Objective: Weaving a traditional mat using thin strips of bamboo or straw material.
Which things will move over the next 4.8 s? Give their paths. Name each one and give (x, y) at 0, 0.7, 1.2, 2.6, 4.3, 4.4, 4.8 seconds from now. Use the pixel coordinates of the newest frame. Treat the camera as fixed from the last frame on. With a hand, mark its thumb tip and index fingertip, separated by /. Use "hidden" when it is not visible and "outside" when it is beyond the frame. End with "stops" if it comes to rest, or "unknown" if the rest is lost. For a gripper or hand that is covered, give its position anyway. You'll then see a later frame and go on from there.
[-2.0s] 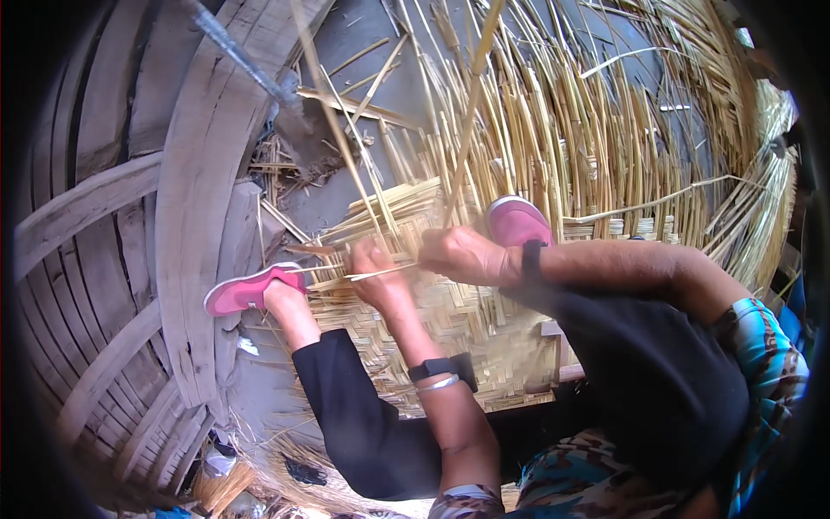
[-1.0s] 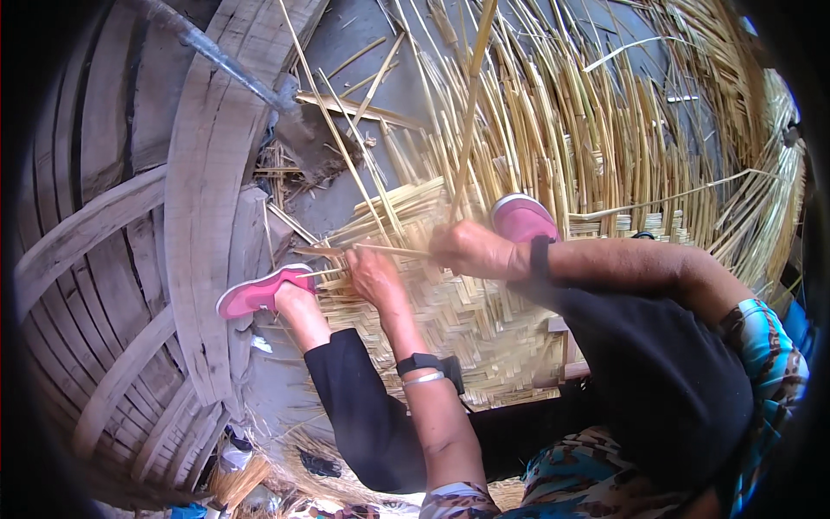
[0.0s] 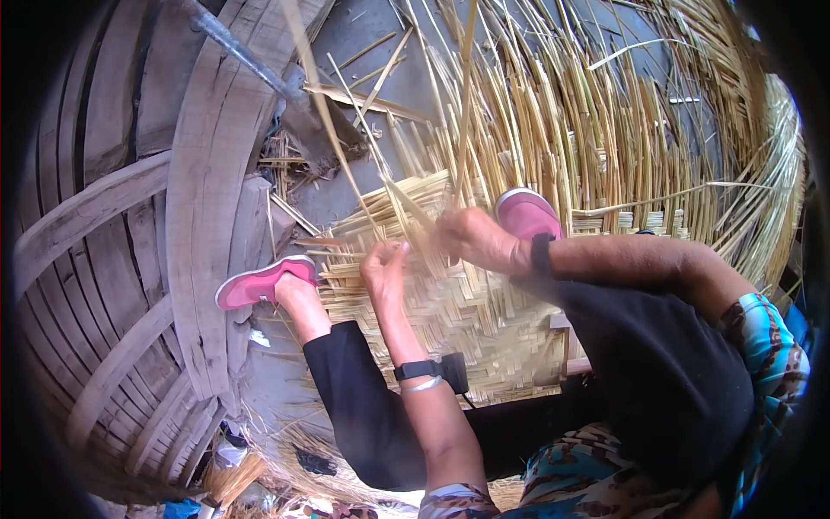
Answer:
wide golden straw strip: (466, 104) (433, 127) hidden hidden hidden hidden hidden
long narrow straw strip: (332, 130) (353, 141) (353, 141) hidden hidden hidden hidden
left hand: (405, 247)/(398, 243) (368, 259)/(362, 252) (370, 262)/(358, 252) unknown
right hand: (438, 245)/(445, 244) (432, 249)/(408, 236) (443, 258)/(427, 248) (615, 243)/(617, 235) unknown

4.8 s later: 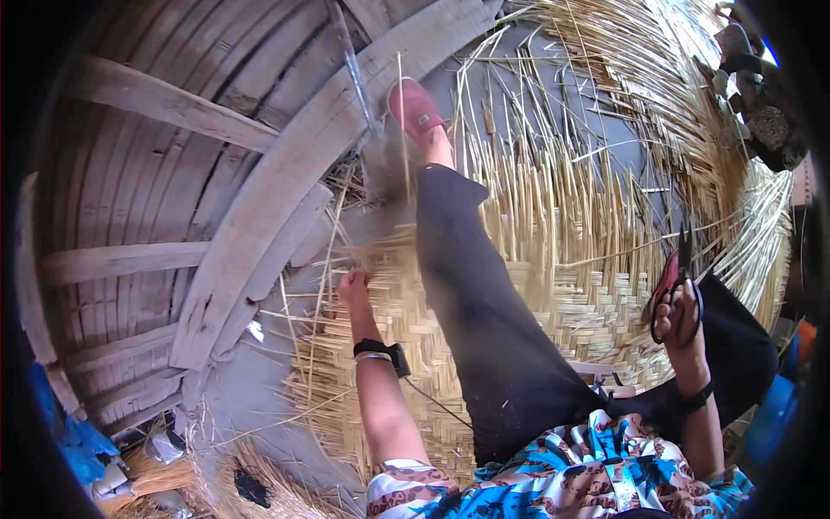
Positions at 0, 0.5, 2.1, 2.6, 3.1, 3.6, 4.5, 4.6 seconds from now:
black scissors: (682, 279) (608, 240) (664, 257) (686, 304) (663, 314) (645, 322) (615, 333) (615, 333)
long pale straw strip: (635, 248) (635, 248) (671, 226) (707, 247) (695, 276) (684, 264) (676, 257) (668, 253)
left hand: (357, 271)/(360, 274) (366, 275)/(364, 283) (653, 256)/(645, 245) (682, 253)/(676, 249) (674, 278)/(668, 283) (661, 285)/(663, 282) (567, 245)/(564, 243) (559, 241)/(559, 239)
right hand: (686, 279)/(678, 295) (601, 253)/(612, 246) (660, 243)/(653, 265) (682, 307)/(672, 308) (667, 306)/(643, 322) (633, 296)/(628, 285) (649, 275)/(637, 265) (647, 271)/(638, 265)

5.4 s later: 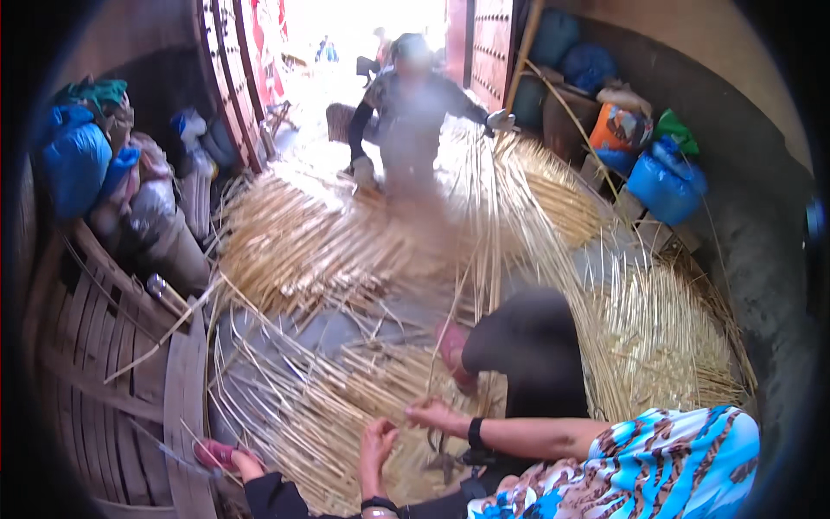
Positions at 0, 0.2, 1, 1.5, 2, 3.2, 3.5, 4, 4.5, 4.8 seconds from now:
long pale straw strip: (445, 331) (452, 329) (432, 366) (420, 402) (418, 399) (411, 406) (404, 409) (373, 394) (363, 426) (367, 428)
left hand: (396, 433)/(392, 431) (404, 427)/(399, 424) (394, 424)/(394, 426) (409, 406)/(411, 409) (409, 405)/(410, 409) (412, 406)/(407, 412) (403, 410)/(402, 414) (372, 435)/(369, 435) (353, 439)/(356, 450) (357, 438)/(361, 449)
right hand: (406, 411)/(406, 418) (410, 415)/(409, 416) (412, 392)/(416, 398) (413, 399)/(418, 408) (420, 386)/(421, 396) (411, 407)/(423, 403) (405, 411)/(406, 412) (368, 360)/(367, 366) (367, 416)/(365, 407) (370, 417)/(361, 407)

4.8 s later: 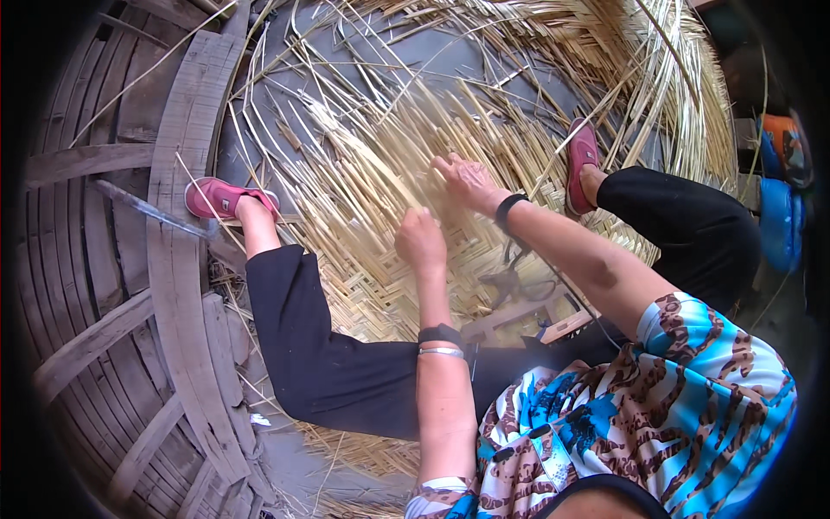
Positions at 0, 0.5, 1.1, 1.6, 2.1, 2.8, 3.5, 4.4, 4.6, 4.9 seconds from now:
long pale straw strip: (432, 195) (436, 188) (442, 179) (501, 152) (517, 175) (501, 197) (502, 190) hidden hidden hidden
left hand: (425, 208)/(422, 223) (420, 211)/(420, 224) (428, 204)/(427, 217) (439, 211)/(441, 207) (406, 261)/(393, 248) (407, 240)/(395, 241) (422, 211)/(403, 213) (467, 197)/(461, 209) stops
right hand: (446, 182)/(438, 165) (430, 178)/(433, 174) (447, 201)/(443, 198) (466, 199)/(462, 203) (459, 202)/(463, 202) (510, 202)/(507, 198) (536, 188)/(535, 182) (508, 201)/(496, 189) (497, 191)/(482, 185) (476, 191)/(478, 181)

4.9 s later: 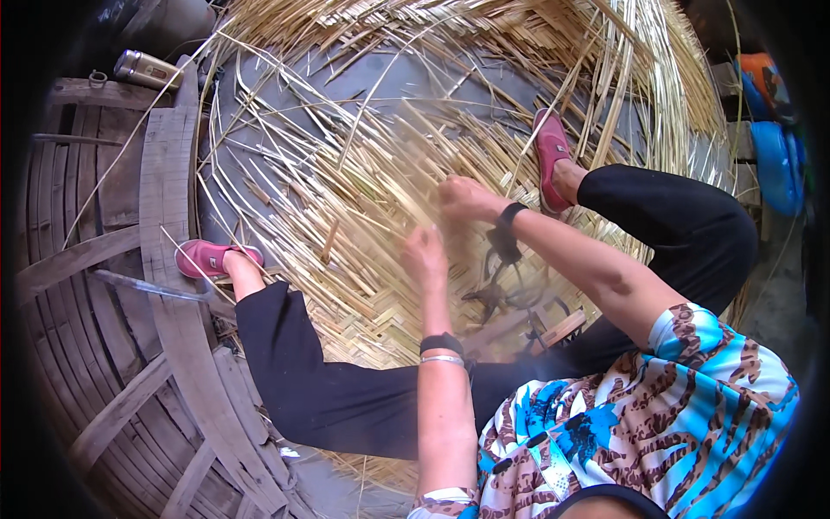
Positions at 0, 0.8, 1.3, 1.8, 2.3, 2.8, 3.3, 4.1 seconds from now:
left hand: (434, 225)/(431, 239) (435, 224)/(430, 240) (428, 233)/(424, 243) (432, 245)/(422, 228) (431, 260)/(418, 243) outside (389, 424)/(381, 415) (391, 414)/(382, 400)
right hand: (445, 212)/(447, 201) (442, 212)/(442, 210) (448, 228)/(452, 230) (453, 200)/(446, 192) (478, 201)/(471, 196) (711, 44)/outside (714, 256)/(707, 258) (608, 323)/(607, 323)

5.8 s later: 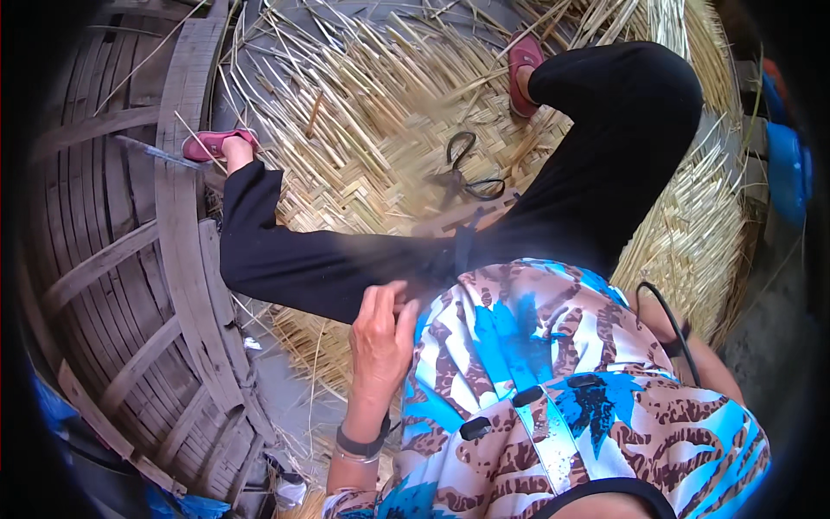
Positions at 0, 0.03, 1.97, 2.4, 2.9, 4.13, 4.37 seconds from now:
left hand: (431, 292)/(420, 278) (432, 289)/(418, 276) (445, 283)/(416, 260) (452, 295)/(404, 261) (424, 278)/(429, 256) (363, 399)/(362, 408) (302, 384)/(313, 396)
right hand: (627, 321)/(628, 324) (632, 312)/(635, 314) (455, 306)/(469, 288) (463, 294)/(466, 284) (479, 314)/(475, 297) unknown

